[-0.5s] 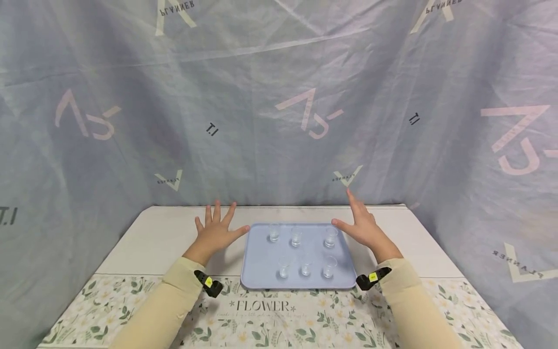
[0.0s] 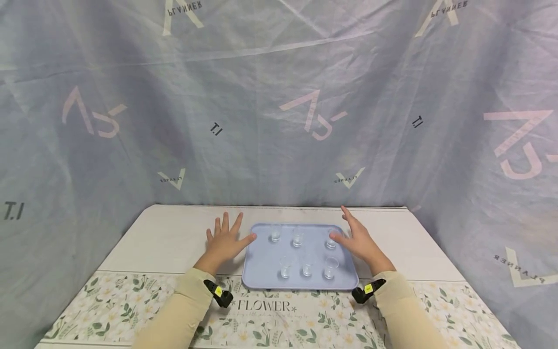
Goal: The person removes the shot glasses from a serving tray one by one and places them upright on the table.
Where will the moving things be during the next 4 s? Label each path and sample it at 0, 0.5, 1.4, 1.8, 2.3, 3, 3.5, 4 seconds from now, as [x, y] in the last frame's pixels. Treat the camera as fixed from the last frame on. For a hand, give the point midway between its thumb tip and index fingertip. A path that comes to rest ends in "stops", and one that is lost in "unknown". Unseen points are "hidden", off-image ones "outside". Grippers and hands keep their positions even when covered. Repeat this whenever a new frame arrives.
clear shot glass: [331, 239] [331, 239] [349, 234] [386, 235] [391, 236] stops
left hand: [249, 224] [257, 236] [257, 241] unknown
right hand: [338, 220] [333, 232] [350, 232] [387, 232] [394, 235] [390, 226] [366, 220] [338, 232]

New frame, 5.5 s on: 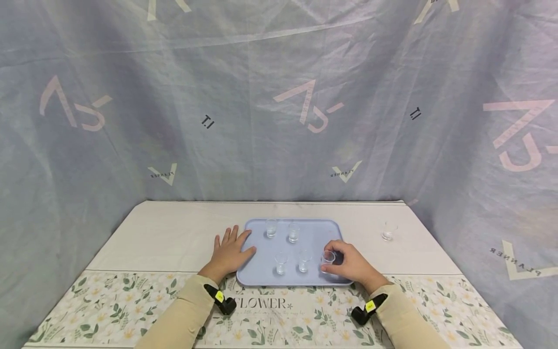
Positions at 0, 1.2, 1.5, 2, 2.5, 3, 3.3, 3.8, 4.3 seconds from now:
clear shot glass: [327, 263] [344, 229] [350, 228] stops
right hand: [324, 264] [340, 226] [348, 224] [354, 226] [353, 228] [348, 220] [344, 214] [317, 210] [296, 225]

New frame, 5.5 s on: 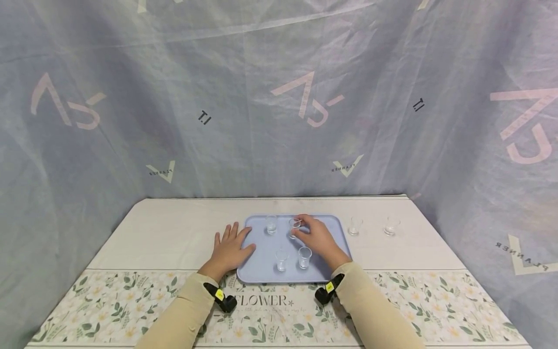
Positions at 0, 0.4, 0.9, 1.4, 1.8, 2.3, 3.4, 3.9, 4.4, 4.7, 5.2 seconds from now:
clear shot glass: [294, 230] [296, 229] [301, 229] [310, 225] [313, 224] [313, 231] [355, 208] [393, 213] [403, 233] [401, 240] [404, 239]
right hand: [294, 225] [295, 225] [302, 222] [309, 219] [313, 220] [312, 227] [357, 205] [396, 211] [406, 231] [405, 237] [401, 229]

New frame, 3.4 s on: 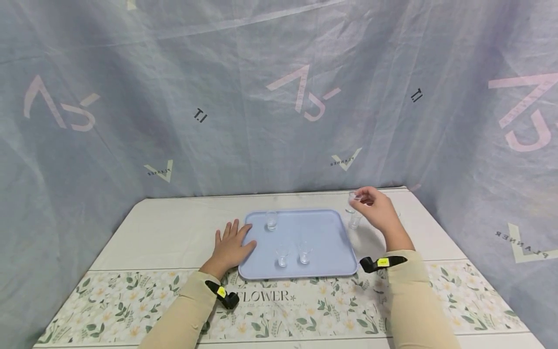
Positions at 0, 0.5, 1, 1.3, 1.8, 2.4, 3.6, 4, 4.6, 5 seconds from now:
clear shot glass: [353, 202] [391, 206] [401, 226] [399, 233] [405, 230] stops
clear shot glass: [304, 256] [304, 256] [304, 256] [304, 256] [304, 256] [304, 256] [305, 253] [305, 253] [329, 234] [352, 226]
right hand: [356, 199] [395, 204] [406, 224] [405, 230] [400, 222] [356, 196] [302, 252] [303, 254] [325, 233] [350, 224]

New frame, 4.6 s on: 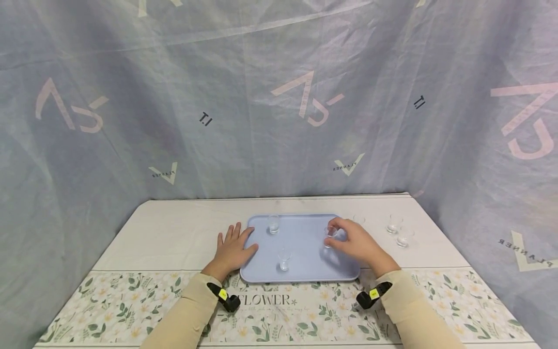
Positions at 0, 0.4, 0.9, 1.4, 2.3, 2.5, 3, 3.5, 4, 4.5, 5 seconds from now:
clear shot glass: [330, 238] [354, 231] [366, 234] [367, 235] stops
right hand: [327, 237] [352, 228] [365, 231] [367, 233] [367, 233] [367, 233] [366, 234] [363, 233] [363, 233] [362, 222] [319, 211]

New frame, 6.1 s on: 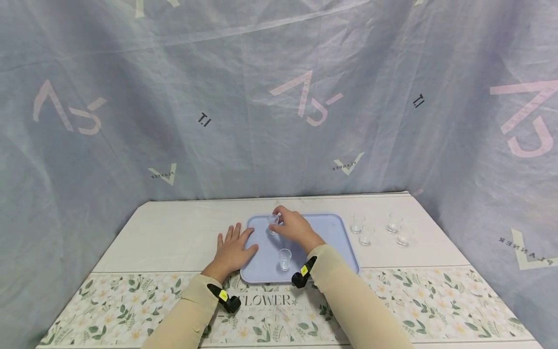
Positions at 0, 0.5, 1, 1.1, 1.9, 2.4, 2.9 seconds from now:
clear shot glass: [274, 226] [308, 229] [400, 256] [410, 256] stops
clear shot glass: [284, 261] [284, 261] [284, 261] [284, 261] [284, 261] [285, 261] [345, 253]
right hand: [272, 222] [307, 225] [397, 253] [410, 252] [298, 246] [282, 259] [336, 249]

